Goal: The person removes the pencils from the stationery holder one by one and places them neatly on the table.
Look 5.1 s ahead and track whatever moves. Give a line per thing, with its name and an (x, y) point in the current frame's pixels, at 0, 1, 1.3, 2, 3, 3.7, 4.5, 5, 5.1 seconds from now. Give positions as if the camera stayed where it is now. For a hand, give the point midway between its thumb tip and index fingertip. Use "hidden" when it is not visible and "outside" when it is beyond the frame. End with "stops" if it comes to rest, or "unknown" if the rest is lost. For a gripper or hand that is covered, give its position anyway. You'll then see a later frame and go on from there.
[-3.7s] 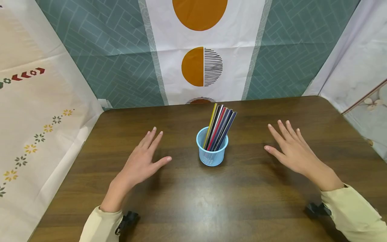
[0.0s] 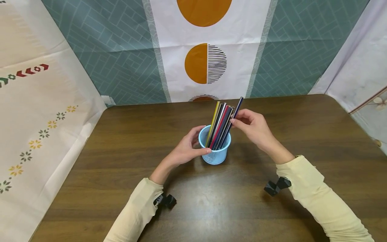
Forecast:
dark blue striped pencil: (230, 124) (239, 114) (244, 108) (249, 115) (244, 130) (241, 135) (239, 143) stops
right hand: (230, 120) (241, 108) (244, 104) (247, 107) (241, 120) (238, 125) (234, 131) stops

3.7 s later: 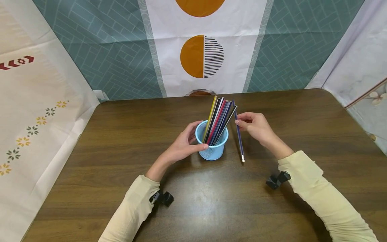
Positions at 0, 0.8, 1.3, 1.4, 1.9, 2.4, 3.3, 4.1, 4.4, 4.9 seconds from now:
dark blue striped pencil: (238, 131) (236, 140) (233, 141) stops
right hand: (235, 121) (232, 126) (230, 128) (230, 128) (229, 129) (231, 128) (234, 122) (227, 127) (225, 127) (224, 127)

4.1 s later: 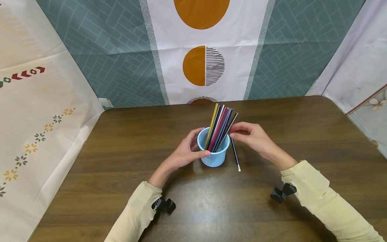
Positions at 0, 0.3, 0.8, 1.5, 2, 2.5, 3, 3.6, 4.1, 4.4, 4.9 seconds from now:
black striped pencil: (227, 132) (227, 132) (227, 131) (229, 129) (231, 124) (234, 119) (240, 111) (248, 106) (247, 115) (246, 121) (244, 126)
right hand: (229, 132) (227, 132) (225, 132) (228, 129) (230, 123) (232, 115) (241, 105) (248, 99) (245, 107) (245, 113) (243, 117)

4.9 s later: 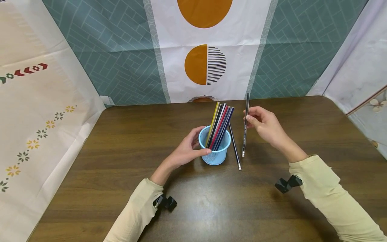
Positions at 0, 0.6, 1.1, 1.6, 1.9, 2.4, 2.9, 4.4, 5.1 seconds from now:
black striped pencil: (246, 125) (243, 130) (244, 136) (244, 139) (244, 142) (241, 144) stops
right hand: (244, 116) (241, 121) (240, 126) (240, 129) (240, 132) (237, 132) (235, 132) (239, 130) (238, 126)

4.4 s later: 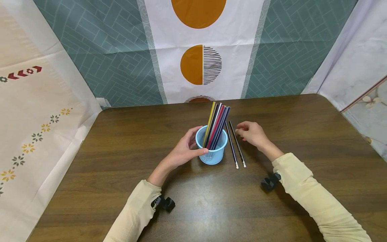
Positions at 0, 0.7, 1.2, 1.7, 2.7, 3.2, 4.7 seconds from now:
right hand: (236, 129) (234, 125) (232, 124) (230, 124) (221, 128) (220, 129) (224, 123)

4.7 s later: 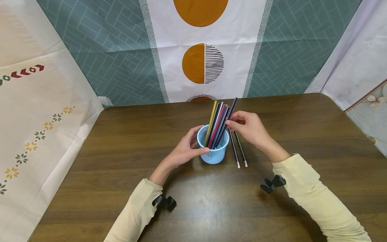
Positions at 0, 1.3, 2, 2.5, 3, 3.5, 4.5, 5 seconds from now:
dark blue striped pencil: (226, 123) (229, 116) (236, 109) (241, 106) (240, 110) (241, 115) (241, 126) (243, 129)
right hand: (226, 122) (227, 113) (235, 106) (239, 102) (238, 106) (238, 110) (239, 119) (240, 121)

